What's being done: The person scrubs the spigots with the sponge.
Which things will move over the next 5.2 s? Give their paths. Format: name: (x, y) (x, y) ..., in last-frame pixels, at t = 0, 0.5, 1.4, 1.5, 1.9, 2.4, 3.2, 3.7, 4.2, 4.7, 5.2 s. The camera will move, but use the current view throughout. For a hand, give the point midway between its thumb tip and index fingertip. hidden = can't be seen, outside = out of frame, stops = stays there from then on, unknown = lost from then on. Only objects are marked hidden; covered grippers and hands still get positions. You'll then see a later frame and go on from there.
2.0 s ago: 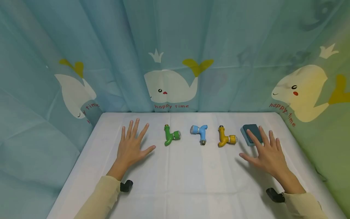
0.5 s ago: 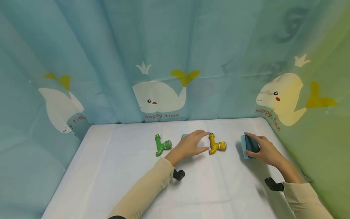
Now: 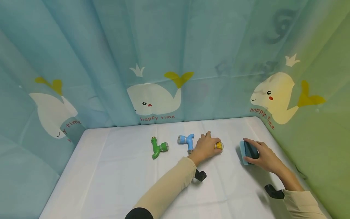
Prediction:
yellow spigot: (218, 145) (214, 142) (189, 144) (190, 143) (187, 147) (184, 148) (181, 147) (177, 148) (181, 151) (178, 153) (179, 154)
blue sponge: (249, 152) (251, 150) (219, 149) (207, 147) (196, 151) (200, 152) (200, 149) (194, 152) (200, 152) (190, 152) (194, 147)
left hand: (222, 147) (220, 145) (188, 141) (189, 141) (186, 143) (182, 144) (177, 145) (173, 145) (175, 149) stops
right hand: (244, 149) (246, 147) (219, 147) (208, 146) (194, 148) (193, 152) (192, 152) (190, 152) (192, 152) (186, 156) (186, 157)

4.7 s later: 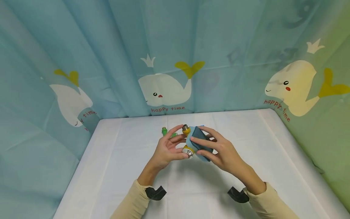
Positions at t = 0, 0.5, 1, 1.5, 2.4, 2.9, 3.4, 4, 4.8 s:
yellow spigot: (188, 144) (189, 145) (192, 153) (190, 147) (184, 138) (184, 137) (185, 141) (181, 143) (184, 148)
blue sponge: (200, 143) (204, 138) (199, 136) (202, 130) (198, 145) (197, 148) (201, 146) (213, 148) (205, 148)
left hand: (186, 140) (186, 141) (187, 143) (186, 144) (182, 140) (183, 142) (179, 139) (178, 135) (182, 139)
right hand: (196, 147) (196, 148) (195, 145) (196, 139) (194, 149) (191, 153) (195, 150) (207, 150) (200, 148)

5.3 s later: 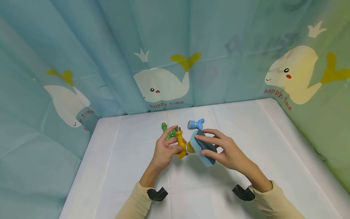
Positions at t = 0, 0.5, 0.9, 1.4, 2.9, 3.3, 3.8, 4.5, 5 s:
yellow spigot: (183, 145) (189, 151) (183, 143) (181, 140) (182, 145) (181, 144) (180, 141) (182, 138) (183, 137)
blue sponge: (203, 147) (209, 151) (204, 141) (199, 138) (204, 151) (201, 149) (201, 137) (197, 133) (203, 129)
left hand: (181, 137) (187, 144) (181, 135) (176, 131) (178, 135) (180, 135) (178, 133) (175, 131) (177, 131)
right hand: (200, 145) (199, 151) (199, 143) (197, 140) (203, 141) (200, 143) (193, 141) (191, 139) (196, 137)

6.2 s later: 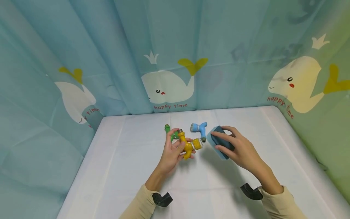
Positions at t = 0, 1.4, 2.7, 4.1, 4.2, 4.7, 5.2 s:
blue sponge: (220, 142) (208, 145) (204, 138) (205, 144) (207, 143) (207, 145) (207, 157)
left hand: (181, 134) (187, 138) (190, 139) (195, 145) (195, 146) (195, 144) (200, 149)
right hand: (214, 142) (203, 145) (197, 148) (200, 152) (201, 151) stops

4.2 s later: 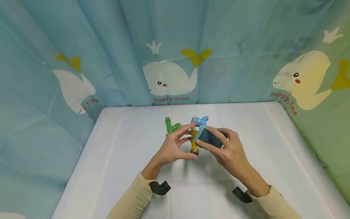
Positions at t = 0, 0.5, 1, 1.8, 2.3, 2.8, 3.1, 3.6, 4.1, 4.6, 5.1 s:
yellow spigot: (194, 141) (192, 138) (194, 139) (192, 132) (190, 130) (190, 136) (190, 139) (190, 141) (188, 128) stops
blue sponge: (208, 137) (209, 140) (208, 152) (206, 147) (211, 137) (209, 141) (208, 146) (209, 148) (205, 136) (199, 133) (205, 130)
left hand: (196, 140) (196, 138) (201, 143) (190, 129) (184, 125) (184, 129) (182, 132) (180, 134) (181, 124) stops
right hand: (203, 145) (204, 147) (204, 145) (203, 146) (204, 137) (202, 137) (201, 141) (203, 140) (205, 133) (196, 134) (198, 130)

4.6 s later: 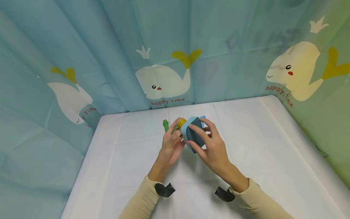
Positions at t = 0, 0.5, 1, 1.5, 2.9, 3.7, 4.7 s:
blue sponge: (193, 133) (199, 130) (203, 128) (201, 127) (201, 128) (198, 130) (197, 128)
right hand: (190, 134) (193, 130) (196, 127) (200, 122) (197, 128) (199, 124) (194, 127)

